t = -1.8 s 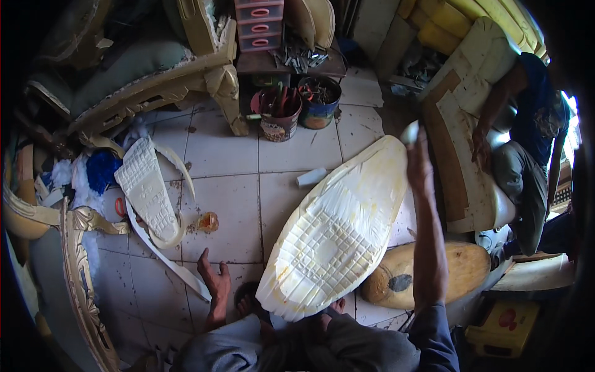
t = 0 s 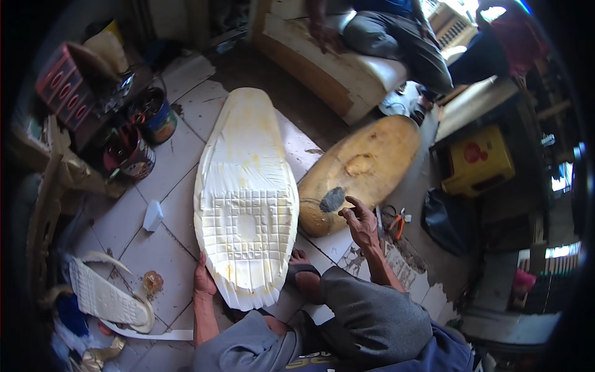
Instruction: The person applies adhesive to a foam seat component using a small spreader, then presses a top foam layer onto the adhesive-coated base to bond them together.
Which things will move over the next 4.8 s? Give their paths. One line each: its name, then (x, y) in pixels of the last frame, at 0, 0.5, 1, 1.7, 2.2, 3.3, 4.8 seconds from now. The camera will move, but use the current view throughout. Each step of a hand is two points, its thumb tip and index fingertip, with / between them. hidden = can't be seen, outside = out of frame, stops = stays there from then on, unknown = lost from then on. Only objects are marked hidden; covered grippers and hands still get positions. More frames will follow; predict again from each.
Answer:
cream foam seat top layer: (245, 200) (244, 200) (203, 204) (207, 196) (207, 196) (201, 194) (282, 210)
tan worn foam seat base: (359, 175) (359, 175) (359, 175) (358, 176) (325, 205) (291, 200) hidden
left hand: (202, 254)/(216, 243) (197, 248)/(213, 234) (167, 264)/(165, 254) (284, 192)/(288, 206) (249, 282)/(258, 290) (235, 272)/(225, 261) (247, 304)/(249, 280)
right hand: (344, 209)/(346, 198) (364, 234)/(363, 226) (377, 206)/(375, 204) (406, 188)/(386, 181) (375, 197)/(352, 193) (345, 195)/(343, 191) (340, 206)/(340, 187)

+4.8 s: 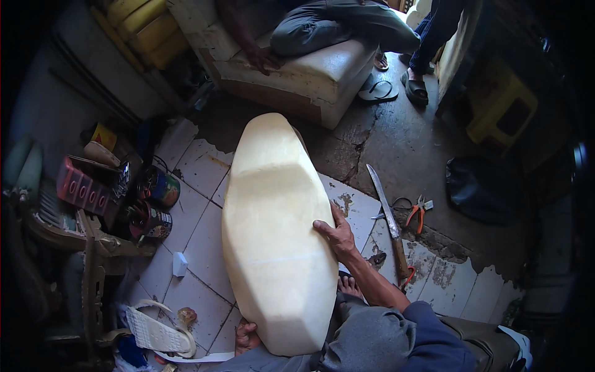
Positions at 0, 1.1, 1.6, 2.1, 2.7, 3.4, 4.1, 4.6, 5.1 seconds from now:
cream foam seat top layer: (279, 237) (285, 239) (284, 238) (287, 238) (294, 237) (290, 234) (283, 235) (280, 236) (278, 232)
left hand: (254, 327)/(260, 305) (255, 333)/(262, 313) (256, 330)/(262, 312) (259, 326)/(266, 316) (240, 249)/(243, 248) (236, 238)/(239, 233) (233, 243)/(231, 241) (224, 247)/(222, 242) (220, 246)/(219, 241)
right hand: (313, 224)/(320, 201) (324, 230)/(330, 208) (320, 229)/(327, 210) (321, 230)/(333, 217) (321, 224)/(331, 212) (319, 219)/(328, 210) (314, 227)/(328, 218) (314, 225)/(324, 214) (316, 224)/(330, 208)

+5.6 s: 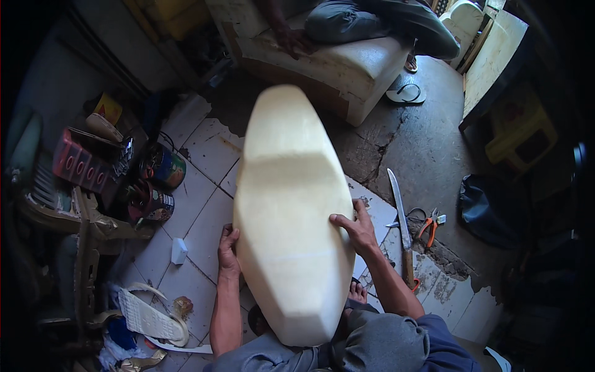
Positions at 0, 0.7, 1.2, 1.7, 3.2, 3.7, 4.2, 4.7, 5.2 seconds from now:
cream foam seat top layer: (293, 219) (296, 225) (298, 227) (296, 226) (292, 208) (298, 205) (293, 205) (296, 206) (296, 219)
left hand: (236, 232)/(237, 229) (245, 232)/(248, 230) (263, 220)/(239, 217) (260, 228)/(242, 219) (275, 141)/(267, 120) (280, 130)/(271, 113) (281, 176)/(274, 154) (282, 180)/(276, 157) (294, 240)/(282, 212)
right hand: (333, 219)/(345, 207) (331, 221)/(343, 214) (334, 220)/(344, 205) (335, 205)/(350, 190) (294, 125)/(306, 105) (274, 114)/(277, 100) (288, 172)/(290, 153) (292, 179)/(292, 161) (293, 217)/(290, 193)

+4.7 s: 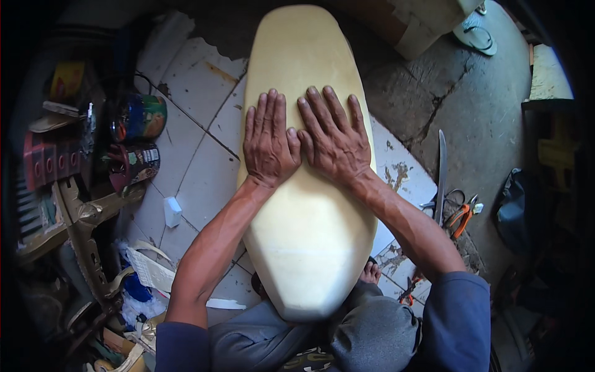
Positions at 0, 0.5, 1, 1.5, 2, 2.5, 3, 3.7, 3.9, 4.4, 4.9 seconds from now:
cream foam seat top layer: (307, 172) (306, 185) (298, 183) (292, 179) (295, 176) (276, 188) (272, 180) (305, 161) (311, 163) (325, 170) (315, 143)
left hand: (289, 129)/(279, 95) (302, 211)/(288, 174) (295, 197)/(281, 163) (319, 277)/(315, 256) (319, 274)/(318, 253) (256, 263)/(244, 250) (244, 268)/(226, 252) (247, 252)/(239, 240) (253, 253)/(242, 244) (248, 260)/(239, 251) (245, 246)/(235, 238)
right hand: (303, 131)/(304, 101) (302, 184)/(300, 150) (297, 173)/(295, 142) unknown

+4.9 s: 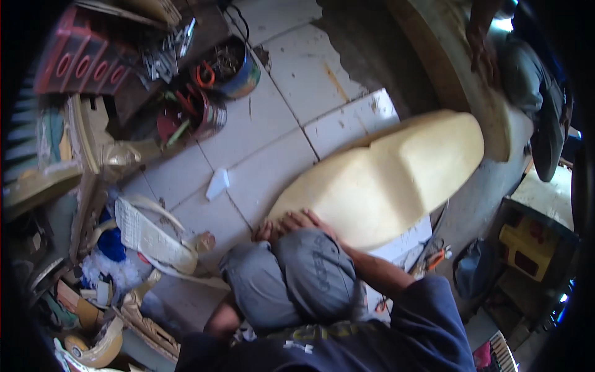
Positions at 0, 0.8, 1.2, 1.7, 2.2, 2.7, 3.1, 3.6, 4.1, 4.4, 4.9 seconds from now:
cream foam seat top layer: (377, 184) (362, 187) (365, 189) (370, 190) (365, 184) (369, 179) (371, 181) (377, 180) (376, 177) (381, 173) (386, 170)
left hand: (279, 242)/(275, 233) (285, 242)/(278, 226) (287, 253)/(280, 237) (279, 253)/(264, 251) (267, 249)/(254, 259) (297, 206)/(282, 196) (404, 157)/(387, 136) (406, 173)/(395, 157) (400, 156)/(388, 139) (399, 155)/(388, 137) (395, 154)/(385, 133)
right hand: (293, 242)/(280, 226) (361, 192)/(363, 171) (376, 190)/(371, 183) (378, 181)/(380, 188) (413, 156)/(414, 148) (427, 152)/(430, 136) (445, 128)/(454, 121) (465, 156)/(474, 149) (449, 127)/(454, 126) (448, 125)/(452, 125) (444, 127)/(451, 120)

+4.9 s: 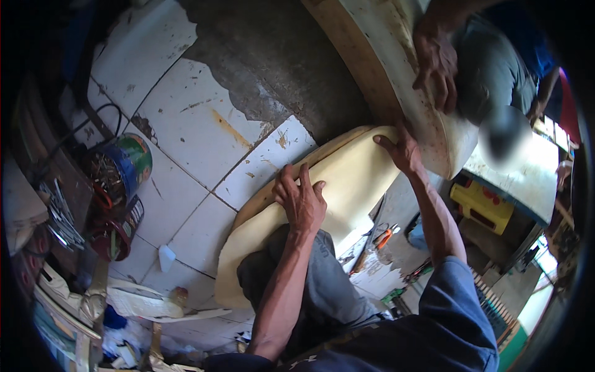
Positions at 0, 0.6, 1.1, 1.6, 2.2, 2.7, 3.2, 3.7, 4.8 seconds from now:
cream foam seat top layer: (311, 205) (327, 194) (330, 193) (327, 188) (324, 188) (336, 188) (334, 185) (329, 187) (269, 184)
left hand: (319, 183)/(304, 164) (305, 181)/(296, 161) (337, 212)/(349, 188) (341, 212)/(351, 188) (372, 172)/(380, 145) (336, 173)/(347, 143) (318, 173)/(321, 140) (306, 181)/(307, 150) (220, 161)/(216, 148)
right hand: (377, 137)/(387, 122) (360, 213)/(365, 203) (343, 221)/(348, 211) (372, 195)/(383, 186) (398, 155)/(393, 153) (376, 171)/(385, 165) (371, 180)/(380, 174) (355, 199)/(362, 189) (332, 157)/(313, 163)

